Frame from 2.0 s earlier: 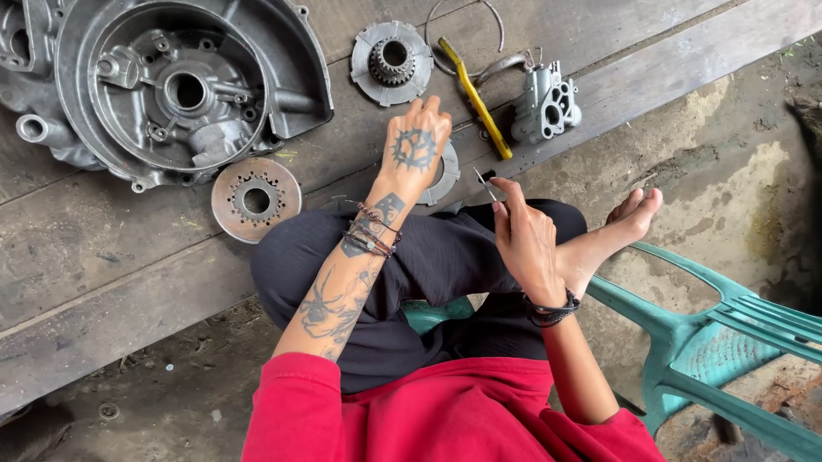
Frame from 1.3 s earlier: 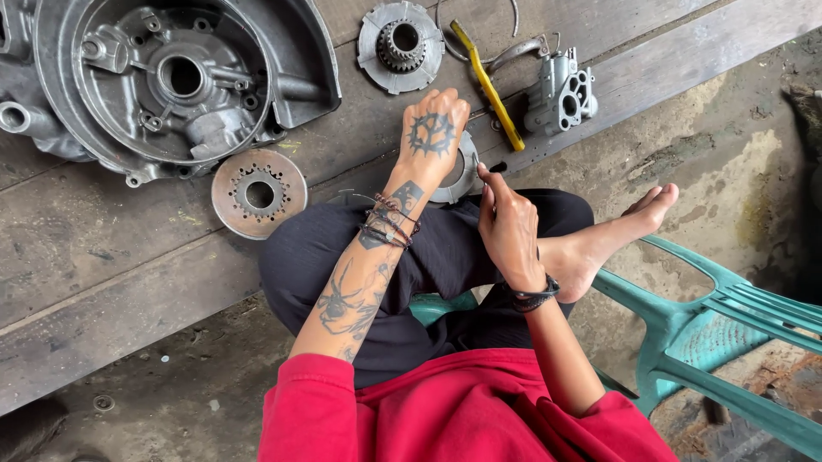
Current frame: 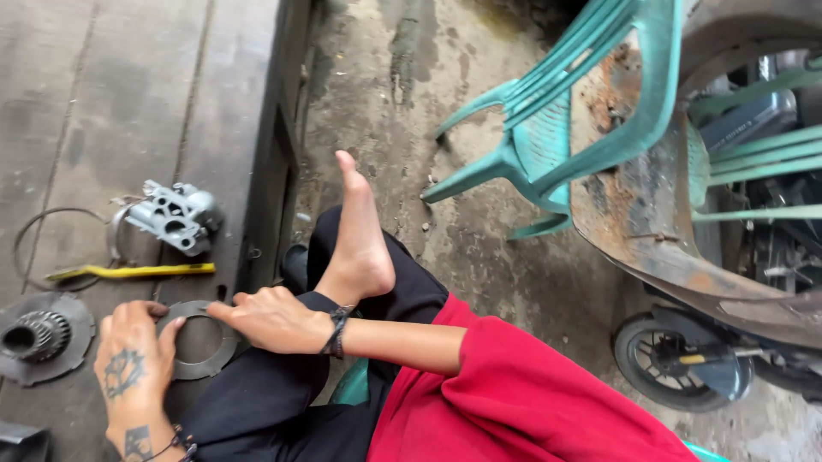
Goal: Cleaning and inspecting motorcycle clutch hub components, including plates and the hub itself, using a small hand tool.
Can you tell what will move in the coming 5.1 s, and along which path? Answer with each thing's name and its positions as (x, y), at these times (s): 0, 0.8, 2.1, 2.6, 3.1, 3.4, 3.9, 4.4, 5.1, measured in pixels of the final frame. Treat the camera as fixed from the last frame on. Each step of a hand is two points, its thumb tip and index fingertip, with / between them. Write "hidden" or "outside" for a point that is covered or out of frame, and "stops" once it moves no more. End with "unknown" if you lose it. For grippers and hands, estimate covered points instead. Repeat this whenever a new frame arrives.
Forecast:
flat metal clutch plate ring: (197, 340) (214, 324) (231, 329) (226, 321) (225, 319) (220, 320) (220, 321) (208, 327) (214, 324)
small blue-handled screwdriver: hidden (241, 301) (235, 302) (220, 304) (223, 306) (220, 313) (221, 312) (210, 314) (219, 313)
left hand: (176, 323)/(157, 317) (202, 305)/(179, 298) (210, 314)/(195, 310) (205, 314)/(186, 316) (207, 315)/(185, 318) (201, 315)/(180, 316) (199, 315)/(177, 314) (164, 321)/(180, 320) (170, 321)/(195, 324)
right hand: (249, 321)/(219, 306) (270, 305)/(242, 306) (252, 303)/(220, 295) (231, 309)/(204, 306) (231, 311)/(198, 303) (232, 320)/(207, 315) (232, 319)/(208, 314) (226, 317)/(191, 309) (229, 316)/(199, 312)

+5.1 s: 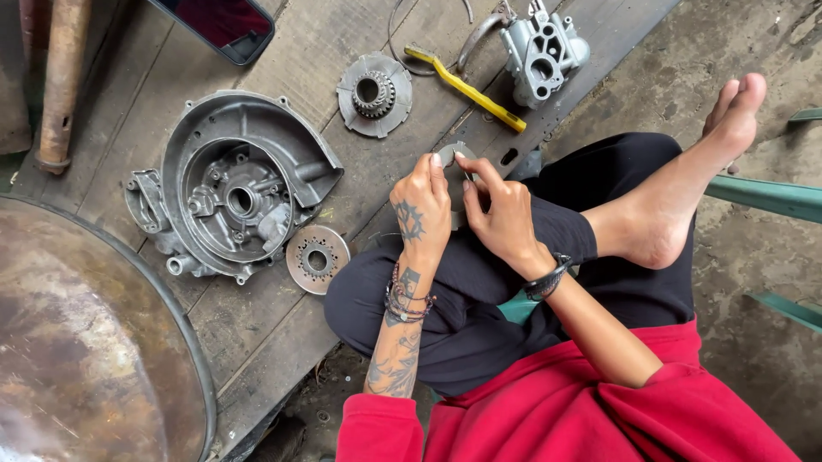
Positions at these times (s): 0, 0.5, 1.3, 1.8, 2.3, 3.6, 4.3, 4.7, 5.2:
flat metal clutch plate ring: (456, 182) (453, 176) (447, 176) (445, 174) (449, 173) (443, 198) stops
small blue-handled screwdriver: (467, 177) (458, 187) (454, 182) (456, 166) (468, 146) (491, 200) (507, 210) (516, 194) (500, 159)
left hand: (434, 157)/(443, 170) (430, 156)/(438, 169) (426, 156)/(431, 165) (420, 153)/(428, 162) (424, 152)/(428, 160) (427, 171)/(416, 161) (423, 160)/(426, 174) (426, 159)/(433, 171) (374, 171)/(383, 190)
right hand: (471, 184)/(455, 165) (464, 196)/(449, 179) (460, 191)/(442, 171) (457, 178)/(441, 157) (477, 154)/(461, 137) (455, 174)/(448, 167) (469, 182)/(463, 188) (477, 168)/(465, 184) (475, 152)/(468, 174)

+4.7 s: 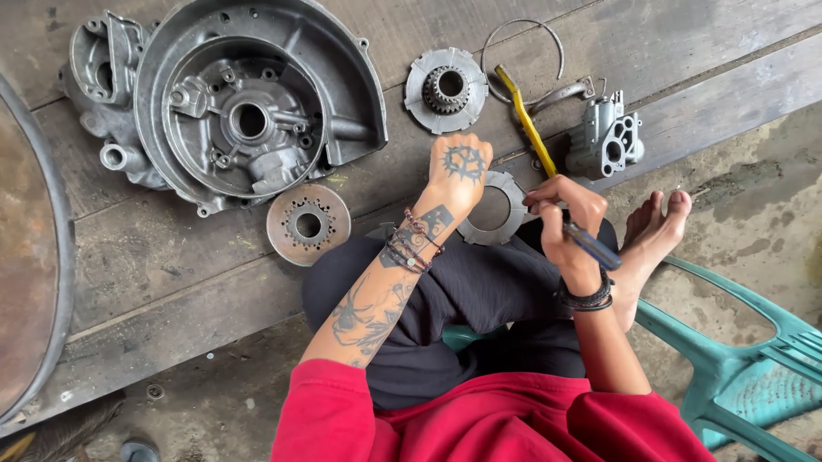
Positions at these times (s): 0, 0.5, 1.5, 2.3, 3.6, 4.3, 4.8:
small blue-handled screwdriver: (577, 235) (566, 197) (559, 175) (550, 169) (556, 183) (560, 223) (528, 219)
left hand: (465, 159)/(472, 175) (448, 147)/(455, 171) (454, 148)/(456, 165) (466, 157)/(471, 169) (469, 153)/(472, 165) (478, 160)/(472, 147) (482, 180)/(472, 161)
right hand: (549, 195)/(529, 204) (543, 179)/(525, 196) (542, 163)/(525, 184) (527, 157)/(511, 177) (530, 152)/(516, 157) (567, 235)/(562, 213) (521, 222)/(522, 203)

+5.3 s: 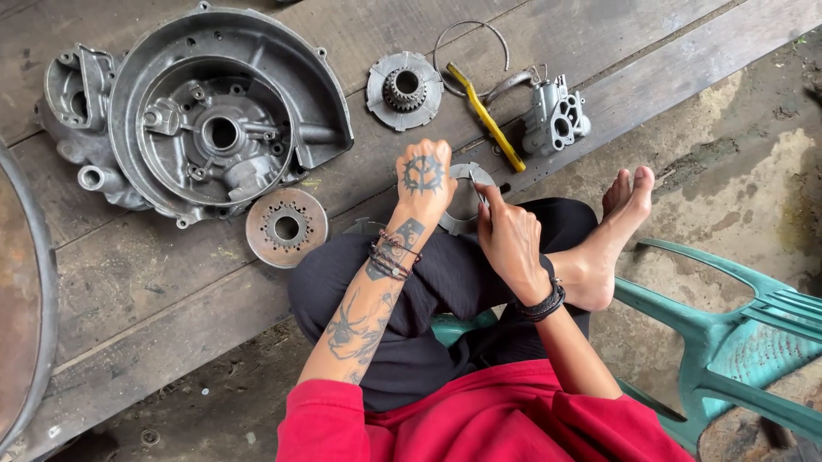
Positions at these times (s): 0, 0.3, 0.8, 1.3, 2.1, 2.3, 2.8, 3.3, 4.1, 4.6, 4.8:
small blue-handled screwdriver: (482, 198) (471, 197) (467, 191) (468, 194) (477, 203) (473, 195) (462, 199) (467, 193) stops
left hand: (453, 177)/(439, 169) (456, 163)/(439, 171) (454, 175)/(437, 171) (453, 178)/(436, 177) (454, 169)/(435, 168) (444, 175)/(435, 173) (439, 162)/(437, 175) stops
right hand: (484, 206)/(478, 187) (476, 212)/(470, 195) (474, 210)/(466, 194) (473, 209)/(467, 194) (483, 211)/(474, 196) (477, 204)/(469, 188) (467, 215)/(459, 200) (472, 207)/(464, 191) stops

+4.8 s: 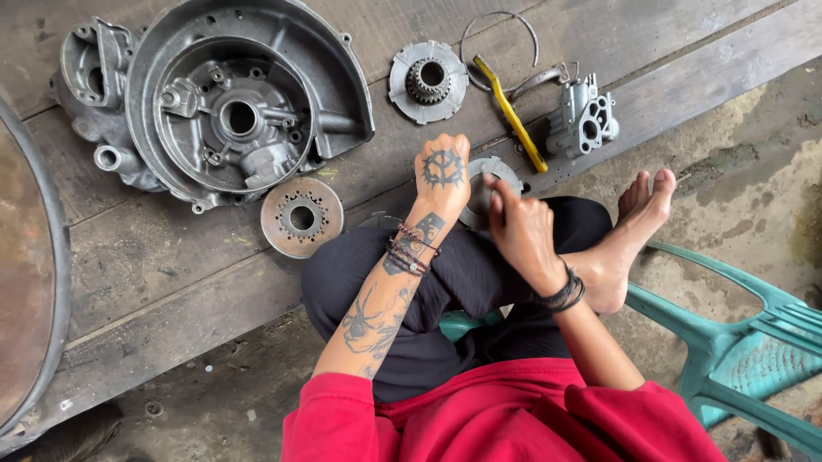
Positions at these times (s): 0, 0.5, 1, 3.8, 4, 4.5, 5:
small blue-handled screwdriver: (488, 182) (482, 187) (492, 181) (472, 129) stops
yellow wire brush: (510, 114) (510, 114) (510, 114) (510, 114) (514, 107) (534, 116) (503, 203)
left hand: (458, 154)/(457, 166) (460, 154)/(459, 164) (461, 154)/(459, 165) outside (507, 254)/(510, 222) (463, 157)/(453, 138) (459, 158)/(456, 141)
right hand: (496, 199)/(488, 182) (492, 205)/(483, 187) (494, 202)/(487, 185) (489, 116)/(483, 92) (517, 106)/(524, 89) (552, 134)/(543, 99) (517, 207)/(502, 185)

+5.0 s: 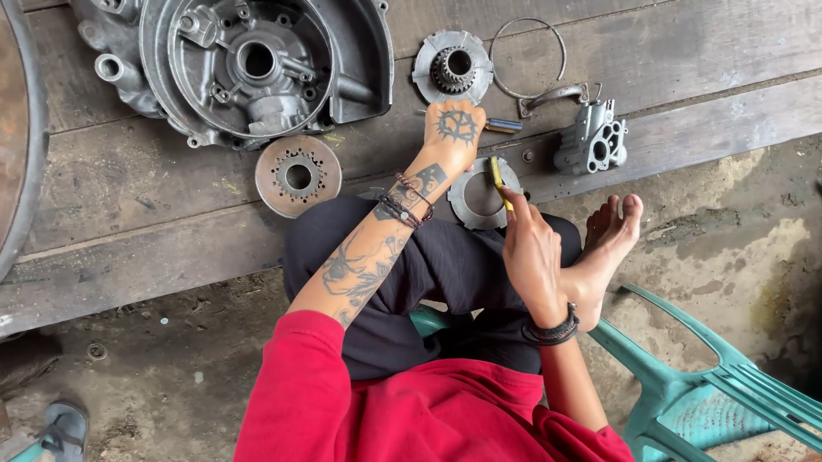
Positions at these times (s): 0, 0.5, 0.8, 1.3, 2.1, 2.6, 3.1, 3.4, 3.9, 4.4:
flat metal clutch plate ring: (484, 194) (484, 194) (484, 194) (484, 194) (475, 185) (538, 211) (537, 353) (549, 375) (538, 384) (522, 404)
yellow wire brush: (506, 199) (495, 202) (491, 207) (490, 204) (589, 303) (600, 322) (582, 346) (636, 369) (528, 398) (537, 389)
left hand: (464, 157)/(465, 140) (465, 132)/(470, 134) (463, 127)/(468, 137) (459, 128)/(466, 138) (478, 162)/(471, 141) (516, 184)/(508, 162) (501, 277)/(520, 277) (495, 302)/(581, 304) (517, 350)/(571, 317) (492, 370)/(550, 334)
right hand: (513, 214)/(503, 189) (500, 215)/(495, 201) (497, 216)/(494, 201) (500, 216)/(493, 200) (591, 298)/(580, 284) (601, 315)/(589, 304) (561, 333)/(564, 310) (603, 361)/(636, 328) (536, 402)/(533, 385) (533, 398)/(531, 378)

